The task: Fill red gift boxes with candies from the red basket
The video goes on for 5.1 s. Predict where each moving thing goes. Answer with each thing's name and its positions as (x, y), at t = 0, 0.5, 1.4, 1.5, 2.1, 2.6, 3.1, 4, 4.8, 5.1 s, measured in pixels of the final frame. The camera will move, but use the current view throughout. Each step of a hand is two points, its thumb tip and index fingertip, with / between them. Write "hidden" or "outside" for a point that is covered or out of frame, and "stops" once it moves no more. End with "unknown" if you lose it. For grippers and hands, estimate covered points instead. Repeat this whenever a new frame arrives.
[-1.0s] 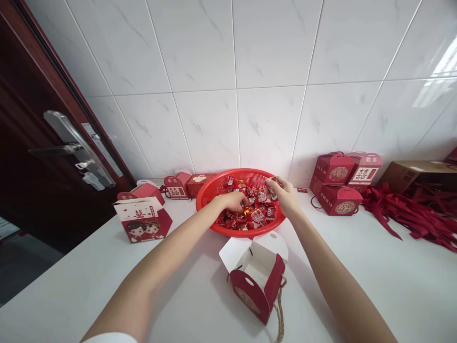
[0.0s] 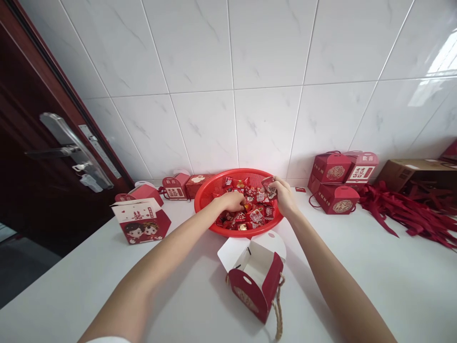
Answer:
red snack packet with yellow lettering: hidden (249, 189) (254, 187) (256, 188) (260, 188) (260, 190) (261, 188) (258, 190) (254, 216) (235, 206)
handful of red wrapped candies: (270, 186) (265, 187) (268, 185) (269, 183) (272, 180) (270, 180) (270, 179) (270, 181) (267, 193) (258, 200)
left hand: (242, 210)/(244, 210) (252, 189)/(253, 192) (261, 196)/(256, 180) (262, 197)/(258, 178) (252, 222)/(252, 211) (232, 232)/(244, 223) (224, 222)/(235, 219) (238, 201)/(240, 193) (254, 234)/(255, 220) (240, 215)/(240, 208)
right hand: (269, 185)/(269, 186) (262, 186)/(263, 186) (259, 187)/(262, 184) (259, 186)/(261, 181) (264, 181)/(265, 178) (262, 182)/(262, 179) (262, 181)/(263, 178) (261, 180)/(262, 180) (258, 197)/(255, 194) (256, 191)/(259, 199)

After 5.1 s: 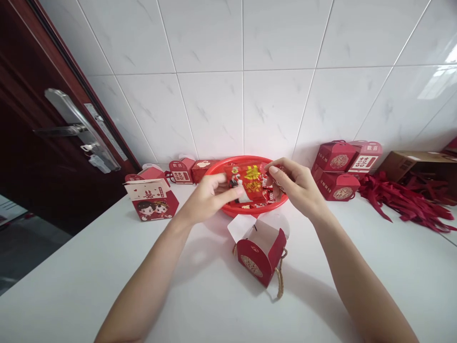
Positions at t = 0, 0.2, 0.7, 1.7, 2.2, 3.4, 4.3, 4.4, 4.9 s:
red gift box with rope handles: (261, 251) (261, 251) (261, 251) (260, 255) (260, 258) (265, 255) (266, 258) stops
red snack packet with yellow lettering: (248, 182) (233, 173) (260, 198) (256, 253) (256, 253) hidden hidden hidden hidden
handful of red wrapped candies: (269, 177) (265, 201) (260, 246) hidden hidden hidden hidden hidden hidden
left hand: (251, 190)/(250, 187) (239, 181)/(240, 174) (263, 204)/(261, 203) (246, 261)/(243, 235) (248, 263)/(250, 235) (251, 244)/(252, 222) (256, 251)/(270, 240) (259, 252)/(273, 234) (265, 257)/(277, 244)
right hand: (266, 170)/(268, 179) (255, 208)/(265, 214) (265, 197)/(258, 189) (267, 234)/(263, 238) (280, 259)/(274, 247) (277, 235)/(277, 223) (282, 250)/(283, 242) (283, 258)/(283, 253) (288, 258)/(285, 256)

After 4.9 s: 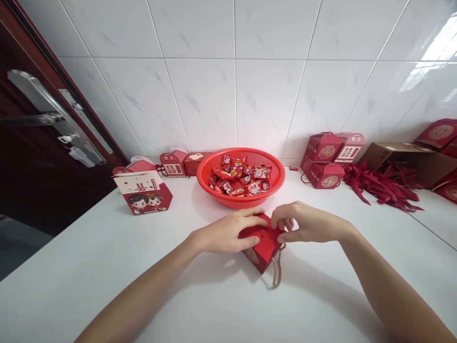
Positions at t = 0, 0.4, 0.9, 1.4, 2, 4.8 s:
red gift box with rope handles: (261, 244) (257, 238) (257, 239) (257, 238) (256, 234) (354, 174)
left hand: (259, 239)/(270, 228) (261, 235)/(255, 226) (262, 237)/(256, 227) (264, 237)/(257, 224) (261, 221)/(260, 198) unknown
right hand: (280, 239)/(278, 237) (290, 243)/(286, 245) (285, 251)/(273, 247) (288, 245)/(285, 235) (286, 199)/(279, 187) (272, 276)/(272, 283)

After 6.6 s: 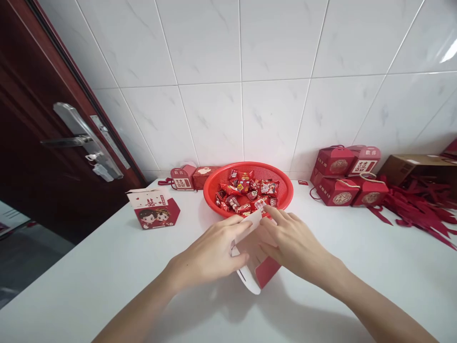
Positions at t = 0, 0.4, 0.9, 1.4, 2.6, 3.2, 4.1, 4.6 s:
pink-red gift box with white label: (257, 257) (260, 267) (265, 260) (258, 260) stops
left hand: (247, 253)/(257, 228) (245, 276)/(236, 247) (252, 273)/(237, 244) (258, 214)/(257, 202) (237, 220)/(243, 211) (247, 199)/(250, 195) (259, 180)/(258, 178) (260, 177)/(257, 179)
right hand: (268, 240)/(266, 236) (281, 274)/(257, 239) (283, 271)/(266, 224) (277, 207)/(274, 209) (262, 187)/(261, 187) (262, 188)/(261, 189) (259, 190)/(260, 187) (263, 183)/(264, 182)

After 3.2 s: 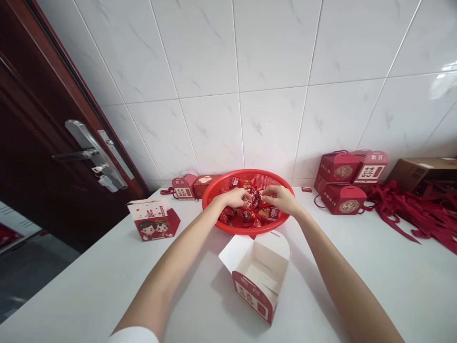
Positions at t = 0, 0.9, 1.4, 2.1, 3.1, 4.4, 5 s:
bunch of red wrapped candies: (261, 196) (264, 196) (266, 192) (264, 193) (271, 185) (278, 182) (277, 182)
left hand: (248, 208)/(251, 204) (260, 189)/(259, 186) (260, 185)/(258, 187) (263, 192)/(262, 191) (255, 217)/(263, 208) (261, 200)/(265, 196) (248, 220)/(256, 219)
right hand: (262, 197)/(262, 198) (260, 199)/(261, 196) (264, 192)/(264, 191) (258, 196)/(260, 196) (268, 187)/(269, 189) (272, 176)/(272, 179) (271, 177)/(271, 180)

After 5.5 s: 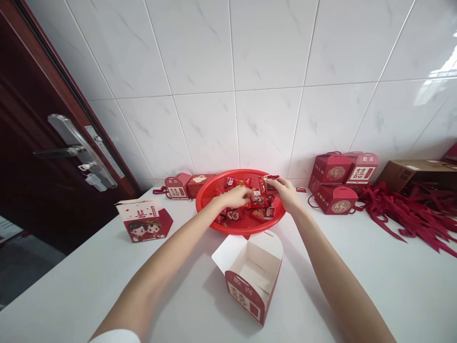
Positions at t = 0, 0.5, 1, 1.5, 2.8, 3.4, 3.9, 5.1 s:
pink-red gift box with white label: (251, 276) (251, 276) (251, 276) (251, 276) (251, 276) (251, 276) hidden (256, 292)
bunch of red wrapped candies: (271, 183) (257, 189) (259, 190) (264, 191) (251, 288) stops
white candy packet with red hearts: hidden hidden hidden hidden (235, 214) (236, 211) (251, 224) (258, 307)
left hand: (247, 202)/(253, 203) (249, 189)/(244, 184) (253, 199)/(250, 191) (254, 257)/(261, 253) (235, 214)/(219, 225) (236, 213)/(222, 223) unknown
right hand: (266, 179)/(264, 181) (249, 193)/(258, 194) (251, 194)/(255, 194) (256, 194)/(260, 194) (248, 205)/(253, 218) (244, 219)/(252, 225) (254, 224)/(246, 225) (280, 273)/(277, 245)

